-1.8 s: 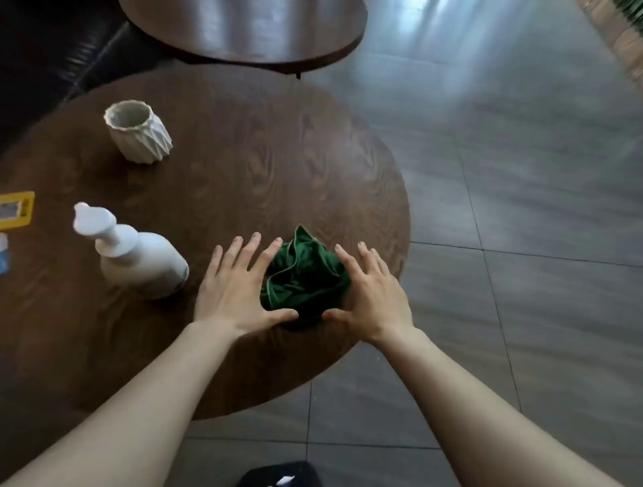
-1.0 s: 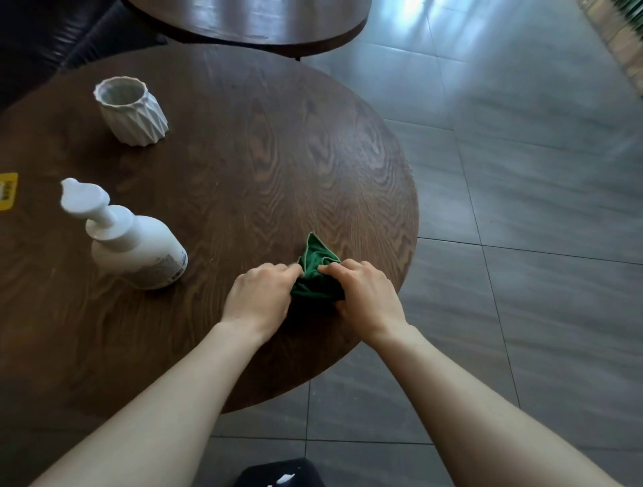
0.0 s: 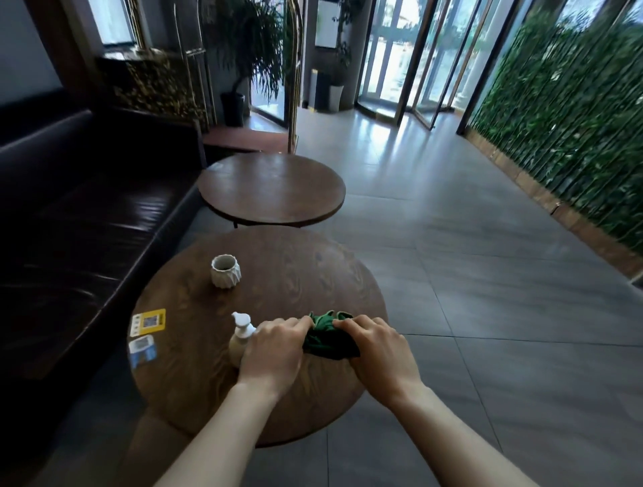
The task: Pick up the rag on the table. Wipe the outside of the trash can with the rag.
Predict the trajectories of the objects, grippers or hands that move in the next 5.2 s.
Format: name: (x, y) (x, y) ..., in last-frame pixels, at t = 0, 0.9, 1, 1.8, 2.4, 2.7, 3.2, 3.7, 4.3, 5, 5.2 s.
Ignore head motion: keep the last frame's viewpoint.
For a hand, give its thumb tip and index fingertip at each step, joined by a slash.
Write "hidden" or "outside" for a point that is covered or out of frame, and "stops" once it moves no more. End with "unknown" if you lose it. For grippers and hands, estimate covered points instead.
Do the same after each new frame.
green rag: (329, 336) outside outside outside outside outside outside outside outside outside outside
left hand: (295, 335)/(309, 321) outside outside outside outside outside outside outside outside outside outside
right hand: (351, 344)/(333, 316) outside/(459, 463) outside outside outside outside outside outside outside outside outside

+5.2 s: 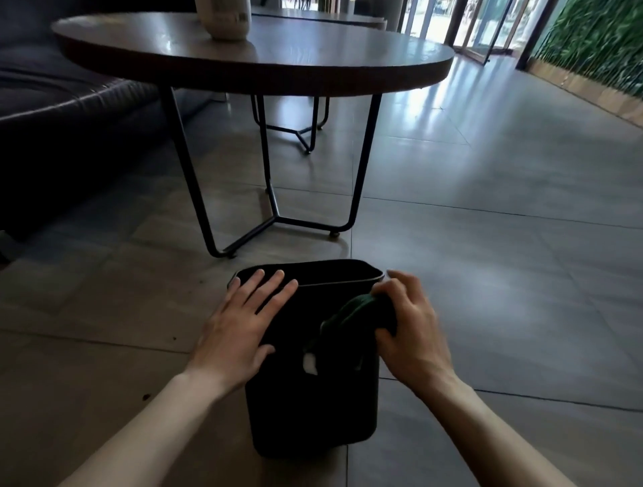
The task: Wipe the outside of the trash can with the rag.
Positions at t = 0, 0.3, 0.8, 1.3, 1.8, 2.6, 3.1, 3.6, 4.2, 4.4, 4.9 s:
green rag: (357, 323) (318, 304) (319, 341) (297, 394) (304, 403) (313, 350) (318, 375) (312, 412) (316, 386) (345, 288) (349, 300)
black trash can: (311, 359) (297, 355) (289, 349) (288, 350) (292, 353) (295, 354) (294, 351) (296, 350) (303, 349) stops
left hand: (274, 353)/(292, 280) (268, 338)/(287, 270) (274, 330)/(288, 262) (272, 334)/(290, 266) (271, 333)/(291, 266) (272, 332)/(292, 268) (271, 330)/(291, 265) (273, 330)/(293, 266) (274, 331)/(295, 265) (275, 333)/(295, 265) (280, 350)/(296, 268)
right hand: (382, 327)/(374, 295) (323, 334)/(319, 285) (325, 371)/(307, 342) (301, 423)/(275, 406) (290, 437)/(275, 430) (320, 370)/(300, 363) (328, 396)/(308, 394) (319, 440)/(301, 439) (326, 406)/(302, 400) (344, 317)/(332, 285) (354, 328)/(338, 299)

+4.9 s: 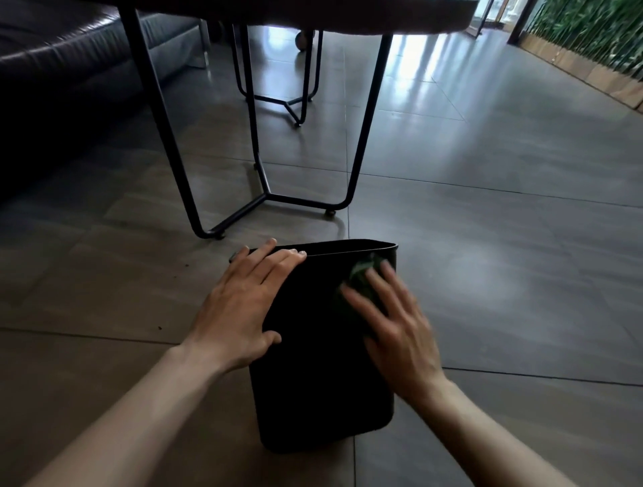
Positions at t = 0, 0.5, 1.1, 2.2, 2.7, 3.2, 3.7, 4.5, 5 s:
green rag: (362, 284) (351, 311) (372, 282) (407, 343) (409, 282) (394, 328) (320, 282) (303, 272) (284, 311)
black trash can: (321, 344) (321, 346) (324, 350) (325, 352) (302, 372) (290, 378) (257, 382) (251, 373) (252, 368)
left hand: (286, 343)/(303, 249) (283, 342)/(299, 250) (284, 347)/(303, 254) (284, 352)/(301, 257) (237, 351)/(249, 269) (255, 305)/(265, 238) (261, 303)/(270, 242) (239, 291)/(253, 240) (233, 285)/(242, 236)
right hand: (367, 315)/(349, 284) (356, 345)/(334, 326) (369, 309)/(367, 271) (403, 362)/(405, 332) (410, 296)/(378, 267) (362, 298)/(352, 278) (310, 280)/(312, 230) (291, 313)/(284, 269) (297, 355)/(277, 335)

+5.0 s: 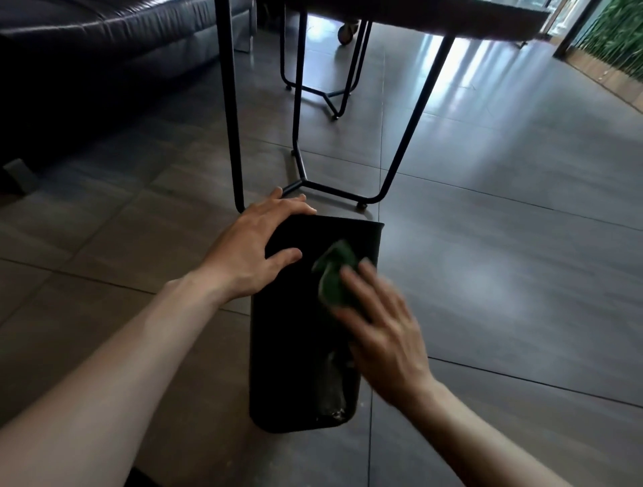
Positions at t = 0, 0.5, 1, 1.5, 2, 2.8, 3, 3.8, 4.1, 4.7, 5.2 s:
green rag: (338, 281) (329, 315) (306, 369) (299, 394) (299, 389) (351, 247) (340, 260) (318, 369) (346, 252) (345, 250) (348, 259)
right hand: (345, 322)/(331, 300) (337, 353)/(323, 342) (314, 402)/(297, 392) (306, 420)/(288, 421) (307, 408)/(295, 411) (343, 282)/(335, 257) (328, 307)/(313, 278) (311, 422)/(289, 398) (333, 267)/(342, 223) (329, 264)/(338, 224) (332, 277)/(337, 240)

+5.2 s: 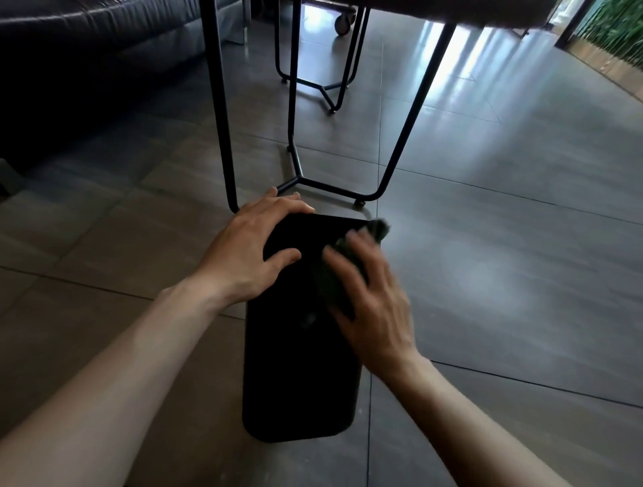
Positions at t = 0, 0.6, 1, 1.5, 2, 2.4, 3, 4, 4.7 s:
green rag: (344, 266) (345, 258) (328, 325) (304, 368) (294, 390) (434, 304) (390, 308) (331, 326) (326, 309)
black trash can: (305, 328) (304, 331) (302, 332) (298, 337) (290, 339) (284, 344) (264, 340) (318, 359) (317, 359)
left hand: (297, 251)/(312, 206) (298, 255)/(315, 211) (290, 258)/(306, 214) (281, 262)/(296, 217) (271, 268)/(287, 224) (267, 274)/(282, 232) (242, 257)/(264, 217) (268, 291)/(281, 261) (265, 290)/(274, 263)
right hand: (327, 286)/(332, 247) (326, 275)/(338, 237) (312, 369)/(296, 346) (292, 411)/(270, 395) (280, 431)/(267, 422) (416, 295)/(435, 274) (360, 287)/(353, 274) (298, 358)/(318, 321) (291, 383)/(297, 316)

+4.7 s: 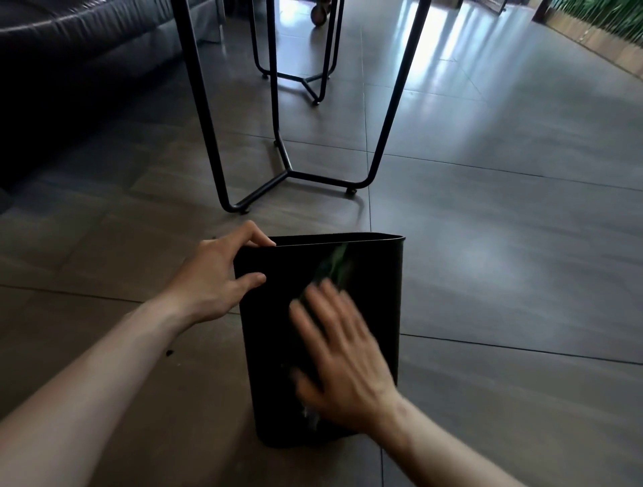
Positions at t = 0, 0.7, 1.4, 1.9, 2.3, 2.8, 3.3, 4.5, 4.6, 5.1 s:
green rag: (327, 291) (291, 360) (321, 334) (325, 288) (334, 303) (324, 342) (325, 280) (329, 258) (325, 305) (334, 259)
black trash can: (321, 338) (328, 335) (343, 327) (340, 326) (340, 326) (339, 326) (340, 327) (342, 329) stops
left hand: (264, 277)/(271, 249) (267, 279)/(272, 250) (301, 292)/(289, 250) (293, 288)/(292, 244) (296, 289)/(316, 232) (293, 283)/(316, 228) (278, 285)/(317, 230) (280, 290)/(317, 231) (274, 296)/(318, 232) (279, 291)/(322, 235)
right hand: (298, 366)/(298, 300) (299, 383)/(273, 363) (314, 381)/(294, 357) (307, 331)/(310, 283) (322, 346)/(316, 308) (332, 378)/(313, 352) (288, 343)/(301, 285) (307, 305)/(301, 269) (307, 357)/(290, 329) (313, 299)/(302, 264)

